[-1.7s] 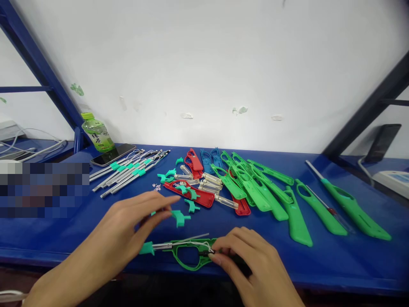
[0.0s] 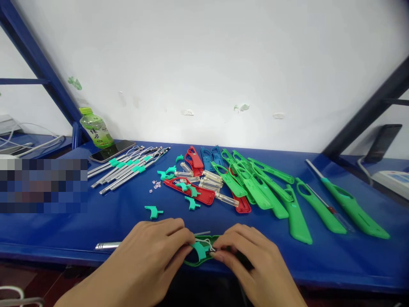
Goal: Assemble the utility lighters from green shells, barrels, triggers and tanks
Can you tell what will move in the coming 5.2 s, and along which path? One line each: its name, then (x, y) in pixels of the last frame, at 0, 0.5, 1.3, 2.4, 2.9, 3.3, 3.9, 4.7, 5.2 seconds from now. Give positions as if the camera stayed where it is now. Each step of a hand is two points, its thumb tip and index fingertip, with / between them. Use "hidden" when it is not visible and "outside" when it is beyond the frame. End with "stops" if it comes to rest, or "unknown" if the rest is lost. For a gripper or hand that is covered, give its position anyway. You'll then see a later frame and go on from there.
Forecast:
left hand: (185, 242)/(193, 254) (173, 238)/(194, 248) (167, 241)/(197, 247) (159, 245)/(194, 248) (175, 249)/(191, 256) (189, 252)/(191, 264) (182, 262)/(189, 267) (170, 263)/(192, 265) (171, 261)/(195, 261)
right hand: (215, 248)/(215, 253) (214, 250)/(214, 255) (216, 248)/(211, 252) (221, 250)/(210, 251) (225, 249)/(210, 248) (227, 249)/(210, 249) (216, 247)/(212, 253) (218, 258)/(210, 257) (220, 259)/(211, 256)

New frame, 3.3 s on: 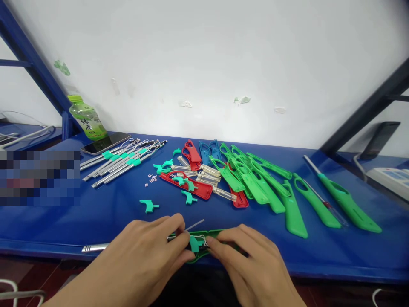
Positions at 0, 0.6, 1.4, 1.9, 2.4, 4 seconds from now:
left hand: (185, 246)/(187, 257) (178, 256)/(185, 260) (166, 257)/(188, 259) (167, 255)/(191, 255) (155, 248)/(194, 242) unknown
right hand: (223, 244)/(206, 243) (213, 242)/(208, 247) (215, 252)/(206, 252) (216, 253)/(207, 250) (212, 246)/(206, 246) (209, 244)/(206, 252)

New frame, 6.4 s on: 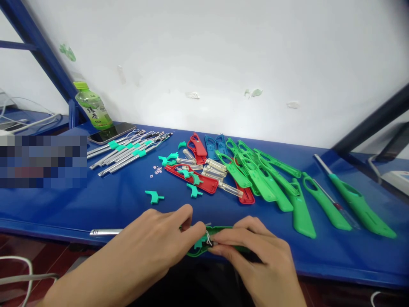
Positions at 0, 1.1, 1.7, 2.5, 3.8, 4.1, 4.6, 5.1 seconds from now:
teal plastic trigger: (200, 242) (202, 240) (201, 241) (201, 241) hidden (202, 237) (197, 233) (197, 233)
left hand: (156, 239)/(196, 238) (157, 238)/(196, 235) (160, 237)/(194, 236) (161, 236)/(196, 235) (165, 236)/(192, 244) (164, 238)/(199, 243) (162, 214)/(168, 226) (180, 228)/(193, 226)
right hand: (213, 239)/(212, 243) (217, 237)/(214, 241) (219, 233)/(213, 243) (222, 233)/(215, 247) (219, 244)/(214, 249) (219, 243)/(213, 242) (217, 240)/(206, 217) (216, 242)/(201, 228)

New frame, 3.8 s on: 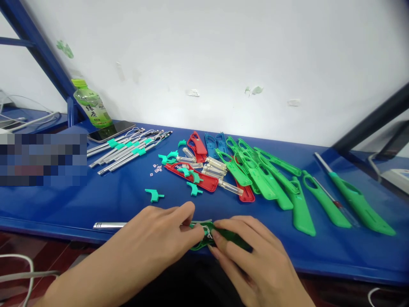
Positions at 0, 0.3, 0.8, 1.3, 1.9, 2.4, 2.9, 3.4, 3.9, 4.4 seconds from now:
teal plastic trigger: hidden (202, 235) (199, 220) stops
open green lighter shell with metal barrel: (207, 235) (207, 235) (202, 234) (202, 235) (202, 234) (205, 233) (205, 233) (206, 225) (206, 221) (207, 221)
left hand: (165, 234)/(192, 242) (164, 236)/(199, 241) (163, 212)/(168, 224) (180, 226)/(193, 224) (181, 215)/(188, 224) (157, 167)/(159, 169) (164, 226)/(176, 214) (175, 213)/(181, 220) (175, 209)/(181, 211) (178, 219)/(177, 200)
right hand: (220, 241)/(214, 247) (219, 240)/(213, 240) (217, 237)/(206, 215) (216, 240)/(201, 226) (216, 237)/(205, 227) (257, 188)/(249, 181) (279, 176)/(277, 170) (288, 179)/(283, 171) (278, 177)/(277, 173) (288, 172)/(290, 162)

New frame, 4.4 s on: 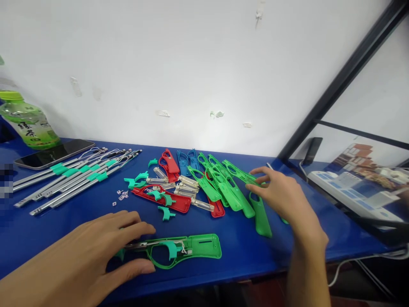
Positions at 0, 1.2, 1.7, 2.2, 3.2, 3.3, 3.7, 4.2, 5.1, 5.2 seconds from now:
green shell cover half: (204, 184) (204, 184) (204, 184) (206, 183) (180, 204) (184, 225) (185, 207) (198, 189) (181, 190) (181, 190)
green shell half: (240, 197) (219, 182) (240, 194) hidden hidden hidden hidden hidden hidden hidden
left hand: (148, 255)/(147, 231) (136, 211)/(147, 178) unknown
right hand: (249, 184)/(250, 176) (240, 194)/(230, 180) (244, 193)/(241, 185) (208, 195)/(210, 191) (218, 190)/(219, 205) (218, 188)/(220, 204) (216, 180)/(219, 196) (221, 180)/(220, 188) (208, 205)/(210, 213) (212, 203)/(214, 210)

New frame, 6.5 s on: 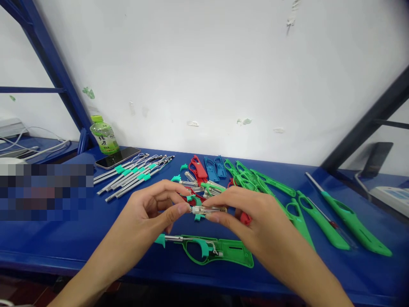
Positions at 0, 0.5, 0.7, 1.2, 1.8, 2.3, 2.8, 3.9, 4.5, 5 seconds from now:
clear fuel tank: (208, 210) (205, 208) (205, 208) (204, 209) (190, 214) (193, 217) (213, 206) (228, 244) (241, 223) (233, 227)
tiny white ring: (191, 208) (190, 207) (188, 208) (190, 208) (184, 212) (184, 214) hidden hidden hidden hidden
left hand: (196, 201)/(189, 197) (194, 203)/(188, 206) (193, 210)/(184, 213) (196, 202)/(182, 224) (192, 201)/(180, 224) (194, 202)/(179, 226) (192, 200)/(190, 226) (202, 231)/(211, 243) (206, 228)/(213, 236) (206, 229)/(212, 236)
right hand: (206, 214)/(200, 213) (207, 210)/(203, 214) (206, 210)/(203, 214) (208, 211)/(203, 214) (211, 215)/(195, 228) (217, 219)/(198, 234) (217, 212)/(202, 209) (230, 237)/(215, 243) (231, 233)/(226, 217) (225, 231)/(220, 233)

